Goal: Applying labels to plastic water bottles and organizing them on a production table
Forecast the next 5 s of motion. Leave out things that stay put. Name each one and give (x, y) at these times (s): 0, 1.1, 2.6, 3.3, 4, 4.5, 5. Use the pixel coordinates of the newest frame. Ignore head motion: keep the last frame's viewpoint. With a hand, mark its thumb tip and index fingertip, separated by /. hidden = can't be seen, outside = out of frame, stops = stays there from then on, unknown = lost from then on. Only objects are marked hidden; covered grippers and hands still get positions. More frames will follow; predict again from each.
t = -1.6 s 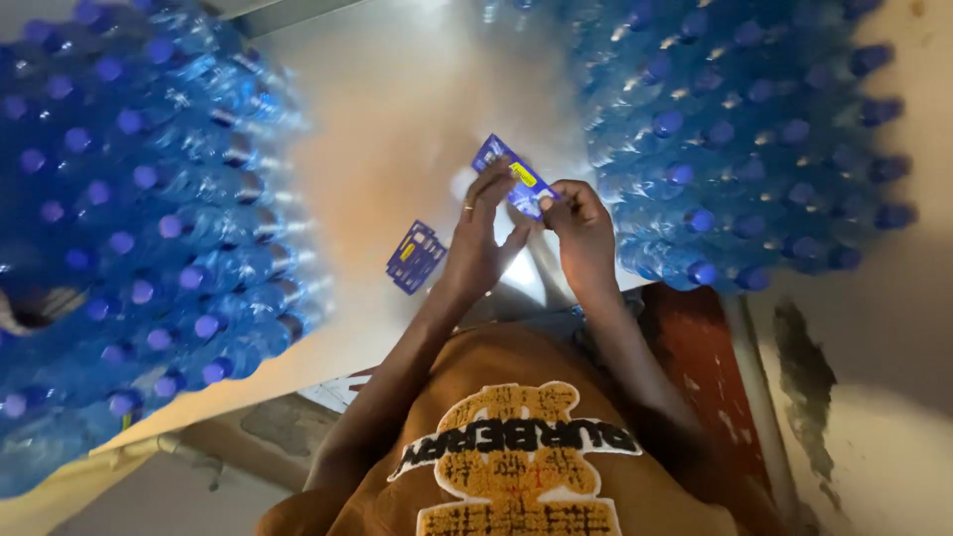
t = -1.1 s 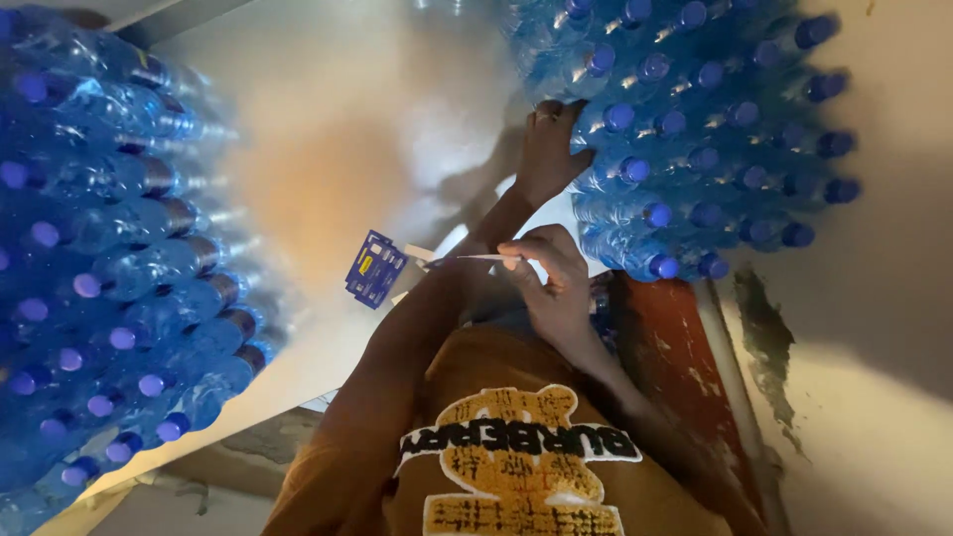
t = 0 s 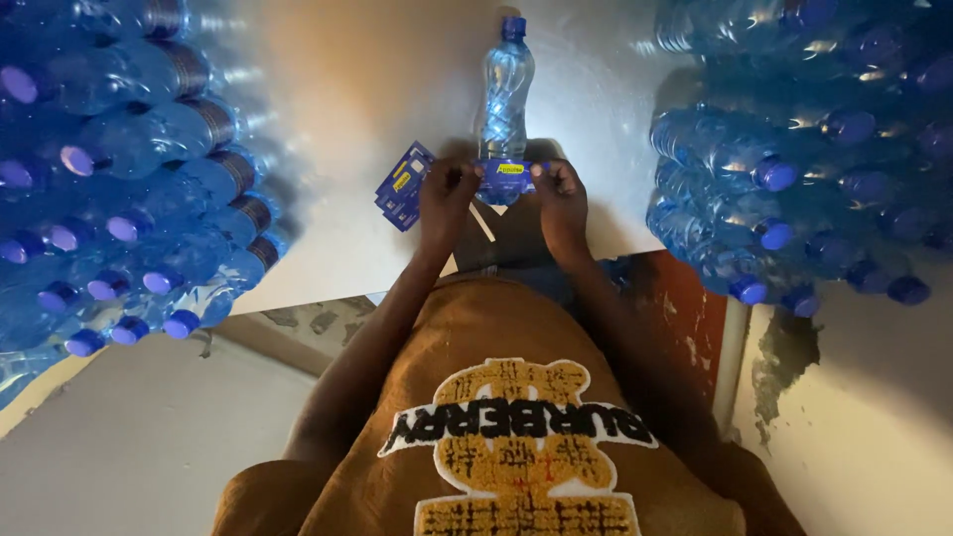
clear blue-capped water bottle: (506, 110) (471, 110) (425, 115) (102, 36) (143, 52) stops
blue label with yellow logo: (506, 176) (471, 165) (425, 186) hidden hidden hidden hidden
stack of blue labels: (404, 186) (404, 186) (404, 186) (404, 186) (402, 193) (414, 188) (409, 224)
left hand: (477, 168)/(472, 171) (452, 145)/(461, 150) (377, 160)/(393, 136) (309, 188)/(320, 181) (330, 198)/(339, 188) (386, 192)/(383, 187) (391, 214)/(375, 199)
right hand: (537, 165)/(537, 176) (498, 128)/(492, 129) (433, 120)/(427, 83) (188, 31)/(195, 19) (418, 181)/(425, 178) (406, 185)/(413, 167) (403, 176)/(401, 176)

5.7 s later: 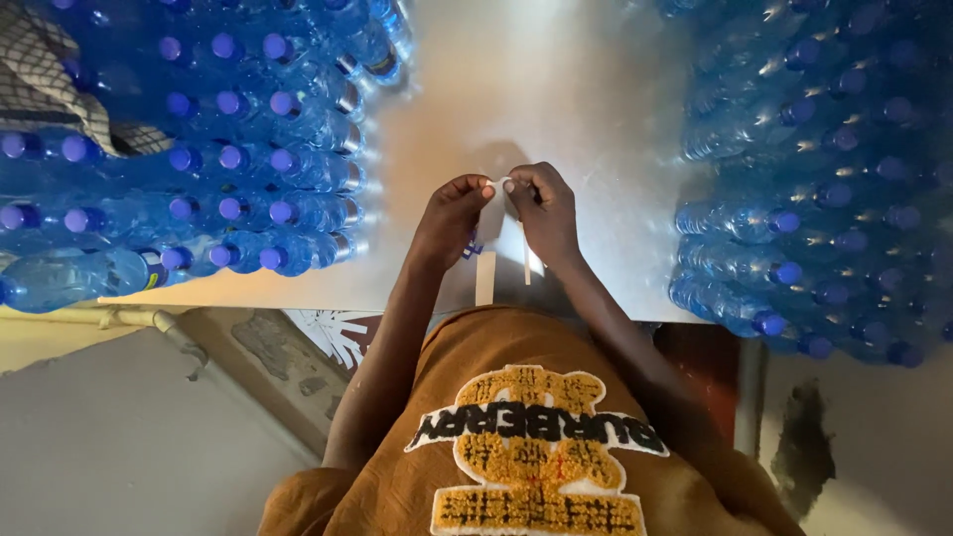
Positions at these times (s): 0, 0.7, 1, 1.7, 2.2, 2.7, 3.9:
blue label with yellow logo: (496, 201) (503, 198) (482, 207) (504, 190) (573, 162) (578, 205) (539, 156)
stack of blue labels: (472, 238) (470, 233) (479, 233) (488, 225) (477, 222) (468, 220) (468, 220)
left hand: (493, 191)/(493, 187) (493, 186)/(494, 189) (495, 176)/(497, 178) (506, 170)/(510, 163) (502, 204)/(495, 199) (575, 190)/(576, 191) (495, 139)/(496, 145)
right hand: (510, 179)/(509, 180) (513, 183)/(514, 179) (495, 195)/(496, 188) (510, 187)/(505, 188) (590, 174)/(598, 167) (601, 189)/(592, 187) (619, 204)/(608, 215)

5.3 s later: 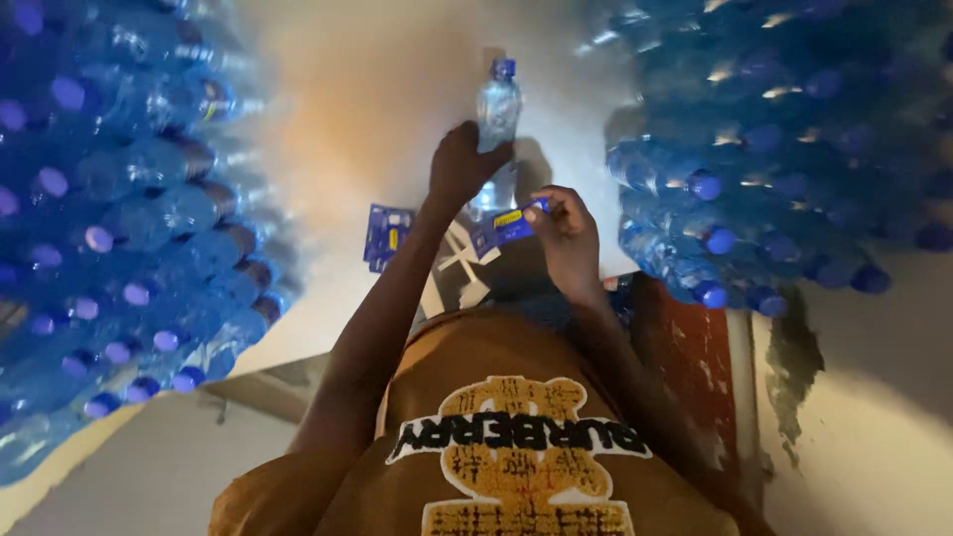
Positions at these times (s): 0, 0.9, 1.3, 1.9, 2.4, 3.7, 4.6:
clear blue-capped water bottle: (497, 137) (484, 158) (482, 160) (454, 159) (460, 158) (185, 140) (185, 140)
blue label with yellow logo: (508, 225) (490, 209) (487, 207) (456, 205) (472, 206) hidden hidden
left hand: (529, 147)/(491, 146) (463, 202)/(457, 208) (461, 199)/(456, 208) (441, 213)/(448, 198) (456, 202)/(438, 198) (311, 248)/(308, 240) (370, 216)/(367, 193)
right hand: (530, 209)/(536, 196) (512, 200)/(514, 197) (506, 194)/(509, 193) (473, 181)/(467, 163) (454, 171)/(454, 155) (248, 171)/(212, 128) (387, 230)/(374, 219)

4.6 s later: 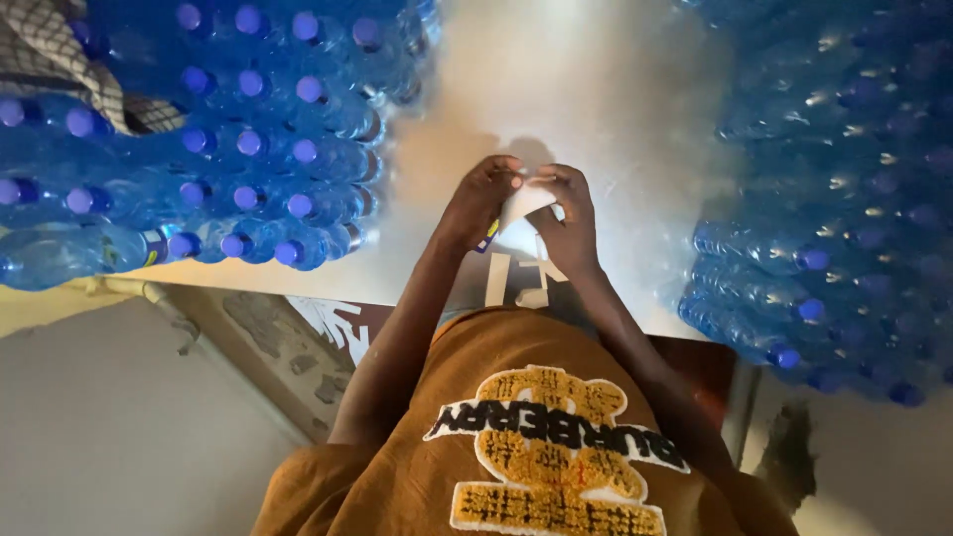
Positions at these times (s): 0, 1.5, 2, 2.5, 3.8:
blue label with yellow logo: (524, 203) (565, 205) (522, 157) (642, 143) (584, 198)
stack of blue labels: (488, 234) hidden (479, 217) stops
left hand: (519, 182)/(519, 165) (540, 214)/(536, 195) (487, 136)/(498, 144) (632, 201)/(638, 154) (577, 184)/(559, 183)
right hand: (533, 197)/(530, 182) (600, 193)/(601, 194) (583, 209)/(588, 199) (661, 179)/(668, 175) (603, 198)/(602, 194)

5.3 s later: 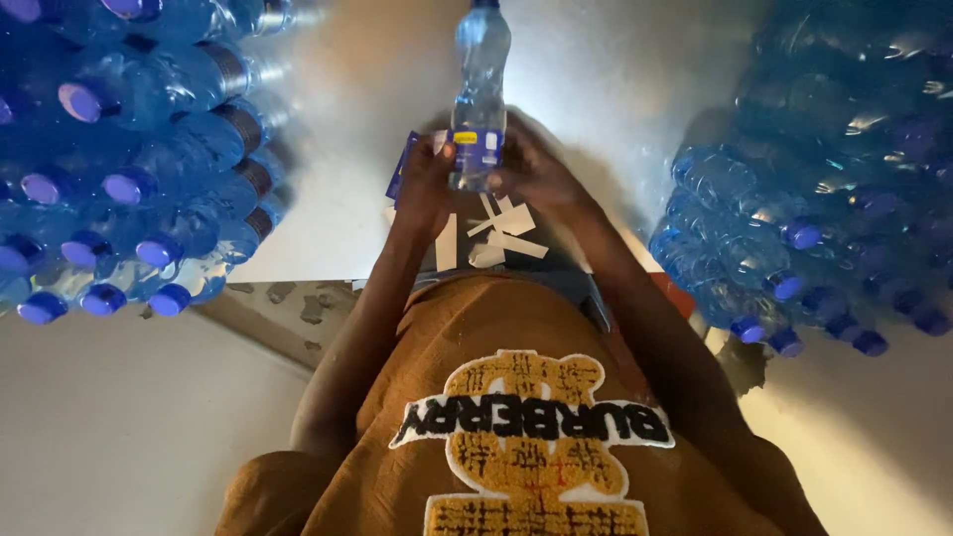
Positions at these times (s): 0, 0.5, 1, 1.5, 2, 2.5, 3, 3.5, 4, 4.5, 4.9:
clear blue-capped water bottle: (479, 94) (482, 102) (340, 111) (241, 81) stops
blue label with yellow logo: (474, 149) (477, 171) hidden hidden hidden hidden hidden hidden hidden hidden hidden
blue label with yellow logo: hidden hidden hidden hidden (413, 180) (426, 190) (425, 185) (447, 192) (493, 219) (543, 269) (572, 261)
stack of blue labels: (405, 167) (405, 167) (405, 167) (405, 167) (405, 167) (424, 191) (423, 184) (398, 171) stops
left hand: (456, 146)/(467, 126) (438, 136)/(445, 123) (287, 155)/(298, 140) (288, 129)/(258, 126) (357, 130)/(356, 114) (425, 162)/(431, 152) (404, 168)/(411, 160) (444, 171)/(430, 156) (436, 221)/(439, 225) (538, 249)/(538, 240) (543, 234)/(535, 236)
right hand: (487, 162)/(477, 112) (485, 113)/(471, 79) (323, 146)/(329, 92) (360, 119)/(346, 97) (430, 152)/(433, 151) (440, 162)/(448, 161) (449, 174)/(434, 166) (479, 202)/(477, 189) (538, 210)/(542, 215) (570, 264)/(565, 272) (599, 272)/(602, 276)

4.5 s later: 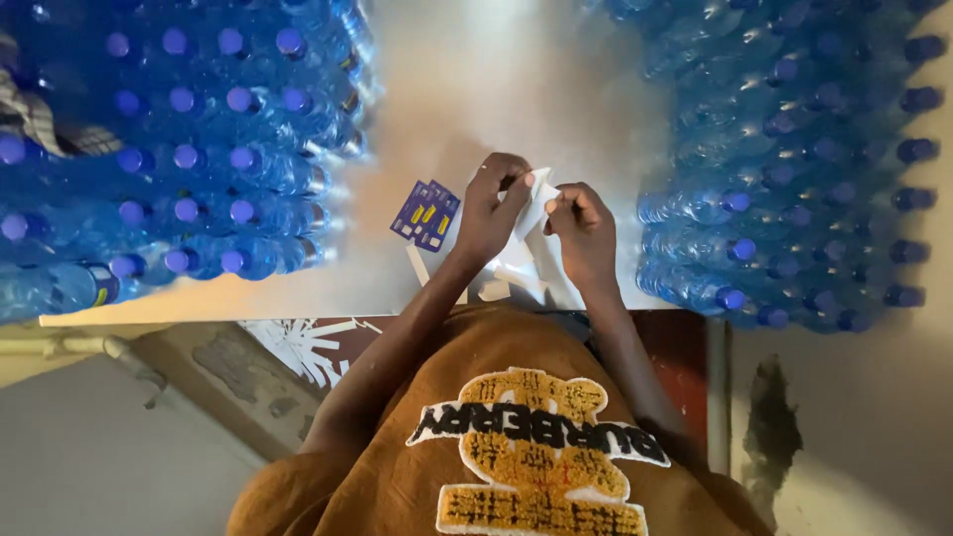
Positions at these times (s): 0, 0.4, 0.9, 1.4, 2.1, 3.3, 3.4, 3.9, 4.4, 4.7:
clear blue-capped water bottle: hidden hidden (694, 199) (694, 199) (695, 210) (532, 165) (532, 165) (532, 165) (525, 168) (519, 161)
blue label with yellow logo: (535, 203) (557, 209) (585, 208) (519, 87) (610, 224) (536, 193) (534, 198) (524, 215) (517, 212) (511, 203)
left hand: (527, 175)/(528, 176) (533, 193)/(527, 195) (581, 202)/(584, 199) (519, 140)/(524, 122) (680, 237)/(692, 189) (513, 184)/(509, 191) (512, 191)/(505, 198) (507, 198)/(497, 206) (502, 199)/(494, 207) (491, 192)/(485, 202)
right hand: (554, 200)/(552, 208) (578, 211)/(582, 216) (607, 207)/(600, 205) (561, 231)/(560, 215) (640, 231)/(647, 220) (548, 198)/(553, 190) (545, 202)/(550, 196) (538, 220)/(541, 222) (530, 209)/(535, 213) (535, 184)/(523, 194)

